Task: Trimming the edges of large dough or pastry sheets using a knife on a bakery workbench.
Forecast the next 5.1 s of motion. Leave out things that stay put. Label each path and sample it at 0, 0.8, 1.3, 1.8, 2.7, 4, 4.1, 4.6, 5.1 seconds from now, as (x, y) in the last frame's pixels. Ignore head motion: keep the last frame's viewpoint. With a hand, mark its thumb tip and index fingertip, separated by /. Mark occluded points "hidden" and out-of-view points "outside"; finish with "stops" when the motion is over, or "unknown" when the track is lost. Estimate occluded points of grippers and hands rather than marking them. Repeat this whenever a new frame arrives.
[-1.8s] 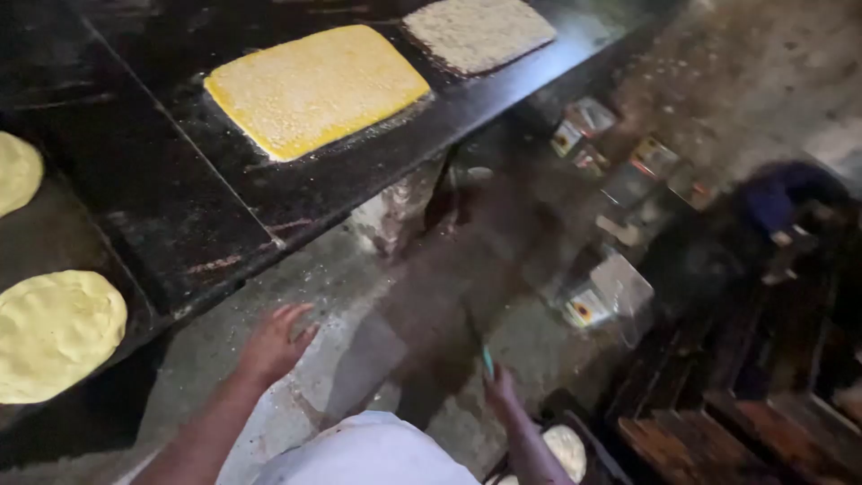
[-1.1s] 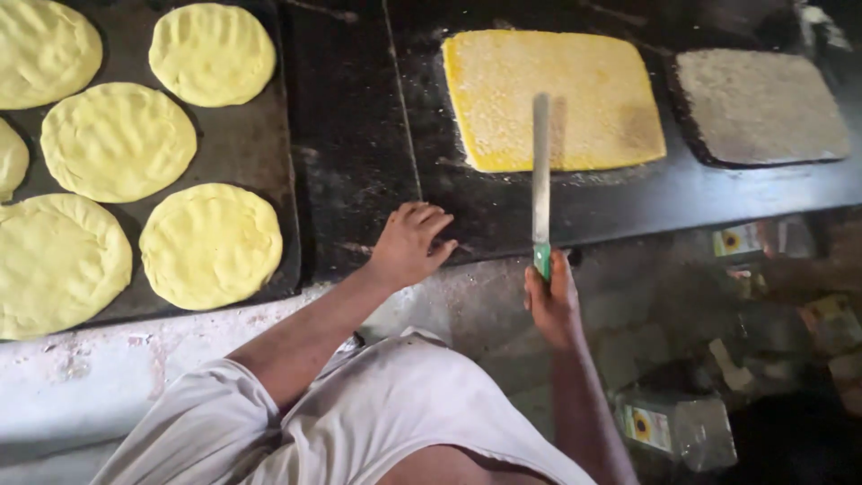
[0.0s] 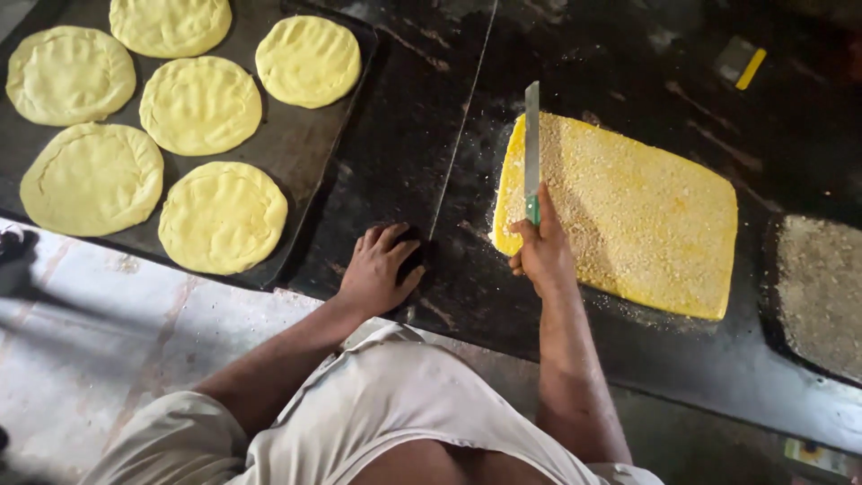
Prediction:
long knife with green handle: (532, 156) (506, 154) (501, 152) (506, 147) (503, 143) (492, 160) stops
left hand: (419, 271)/(416, 241) (407, 269)/(404, 243) stops
right hand: (524, 224)/(548, 185) (495, 213)/(521, 176) (490, 211)/(516, 177) (494, 204)/(522, 172) (494, 197)/(520, 166) (483, 219)/(509, 184) (482, 218)/(509, 184) (481, 221)/(509, 185) (478, 225)/(506, 190)

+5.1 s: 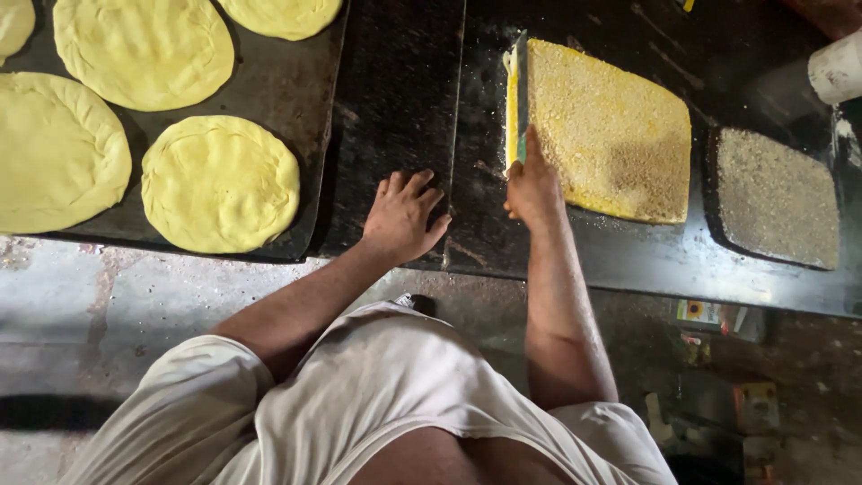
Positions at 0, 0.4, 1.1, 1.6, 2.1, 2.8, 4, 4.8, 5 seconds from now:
long knife with green handle: (523, 100) (522, 94) (519, 103) (517, 118) (518, 134) (515, 160) (508, 207) (560, 156) (574, 145)
right hand: (516, 164)/(537, 126) (518, 157)/(540, 119) (516, 165)/(537, 127) (516, 182)/(534, 143) (514, 202)/(535, 160) (511, 231)/(535, 190) (498, 286)/(523, 245) (536, 243)/(569, 200) (556, 224)/(587, 183)

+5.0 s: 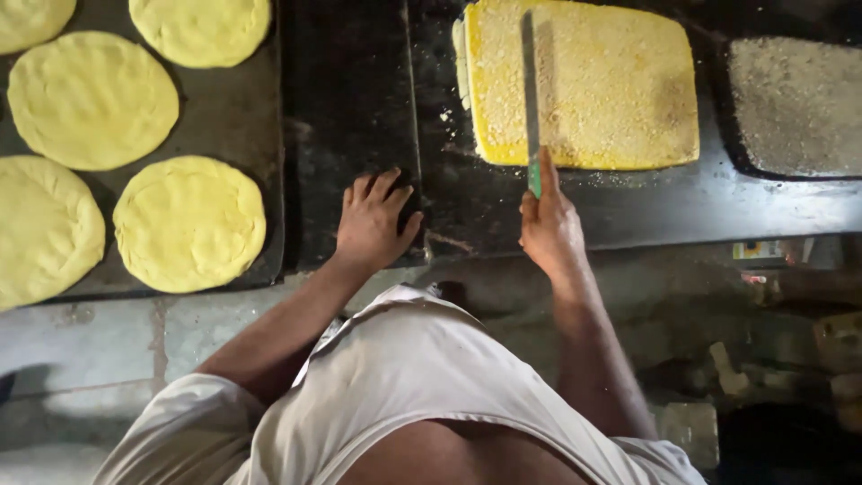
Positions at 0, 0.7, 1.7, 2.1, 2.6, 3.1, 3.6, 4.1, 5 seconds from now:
long knife with green handle: (531, 108) (519, 89) (503, 54) (545, 57) (547, 94) (530, 113) (521, 95) (586, 119) (583, 155)
left hand: (417, 218)/(408, 188) (419, 213)/(411, 185) (418, 211)/(409, 186) (418, 211)/(408, 186) (416, 213)/(407, 187) (415, 216)/(406, 188) (417, 213)/(408, 188) (414, 211)/(404, 183) (462, 191)/(434, 171)
right hand: (530, 196)/(554, 146) (520, 172)/(539, 123) (504, 133)/(524, 88) (541, 144)/(563, 98) (538, 178)/(563, 129) (527, 193)/(548, 145) (524, 180)/(542, 130) (557, 204)/(565, 176) (646, 175)/(620, 149)

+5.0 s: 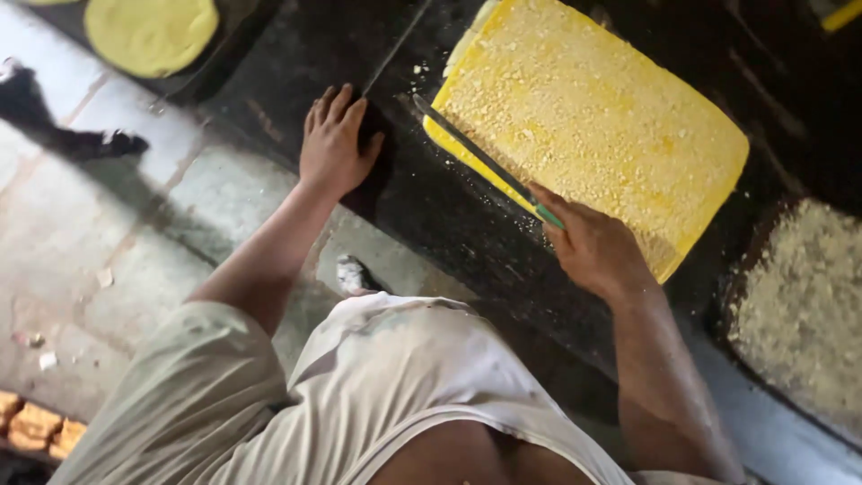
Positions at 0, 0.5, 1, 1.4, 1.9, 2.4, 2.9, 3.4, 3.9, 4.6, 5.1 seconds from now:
long knife with green handle: (490, 163) (473, 160) (476, 160) (487, 166) (511, 184) (543, 197) (561, 208) (583, 221) (607, 236) (641, 258) (660, 269)
left hand: (377, 134)/(360, 97) (375, 137)/(360, 99) (375, 137)/(358, 99) (377, 139)/(357, 99) (386, 152)/(372, 118) (430, 180)/(412, 148) (429, 178)/(411, 146) (427, 177)/(412, 147) (426, 176)/(411, 146) stops
right hand: (544, 228)/(534, 184) (531, 211)/(514, 170) (531, 212)/(519, 172) (540, 219)/(529, 180) (574, 235)/(556, 195) (606, 237)/(586, 203) (626, 245)/(603, 209) (648, 262)/(625, 223) (667, 278)/(648, 239) (707, 299)/(683, 259) (735, 317)/(712, 276)

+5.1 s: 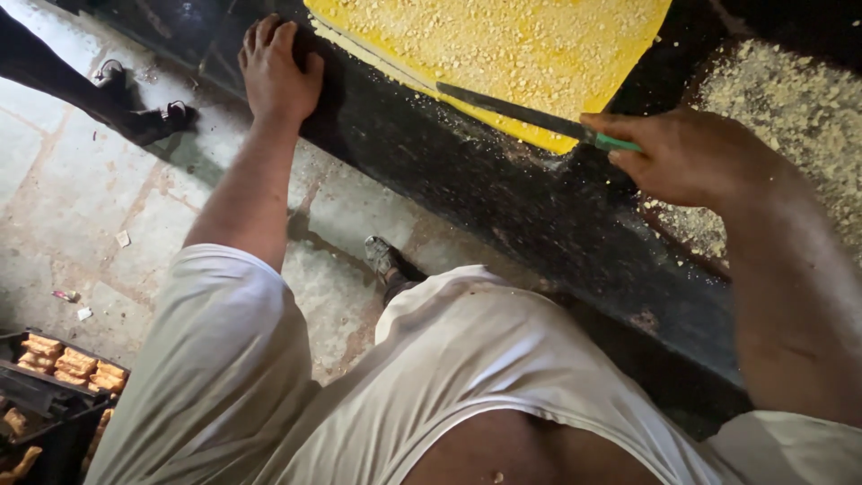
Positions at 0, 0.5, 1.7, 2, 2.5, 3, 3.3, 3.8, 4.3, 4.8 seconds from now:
long knife with green handle: (539, 119) (566, 136) (632, 171) (646, 171) (640, 174) (739, 164) (724, 134) (621, 153) (625, 53) (636, 20)
left hand: (311, 59)/(290, 24) (312, 59)/(289, 25) (305, 59)/(285, 27) (304, 59)/(285, 27) (303, 58)/(283, 26) (307, 60)/(283, 27) (303, 59)/(283, 29) (310, 61)/(289, 23) (318, 76)/(309, 30) (321, 77)/(313, 33)
right hand: (616, 159)/(601, 121) (642, 180)/(621, 139) (715, 217)/(686, 178) (725, 218)/(692, 177) (721, 219)/(687, 183) (821, 271)/(817, 224) (687, 238)/(703, 193) (580, 221)/(621, 189) (580, 132)/(630, 104) (598, 95)/(644, 66)

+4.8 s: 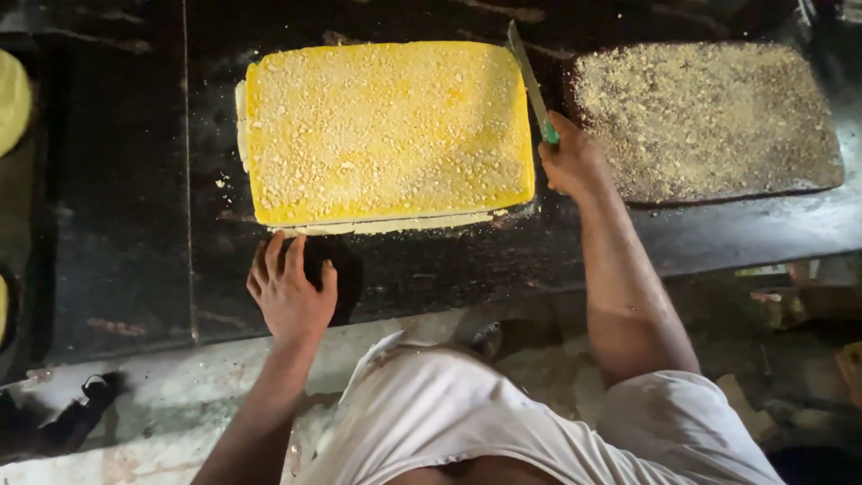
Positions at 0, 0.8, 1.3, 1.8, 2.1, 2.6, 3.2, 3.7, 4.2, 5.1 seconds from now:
long knife with green handle: (532, 86) (532, 99) (534, 119) (535, 136) (535, 149) (538, 185) (572, 180) (629, 157) (616, 137) (528, 96)
left hand: (326, 264)/(301, 236) (322, 263)/(302, 242) (321, 264)/(302, 244) (322, 266)/(301, 243) (322, 266)/(301, 243) (324, 267)/(304, 243) (321, 263)/(303, 242) (302, 266)/(285, 252) (286, 272)/(260, 256) (301, 258)/(265, 246)
right hand: (543, 144)/(554, 109) (544, 156)/(552, 120) (544, 182)/(555, 146) (542, 198)/(552, 162) (542, 217)/(554, 182) (545, 256)/(556, 219) (579, 259)/(592, 222) (637, 226)/(650, 187) (627, 209)/(635, 167) (540, 140)/(531, 137)

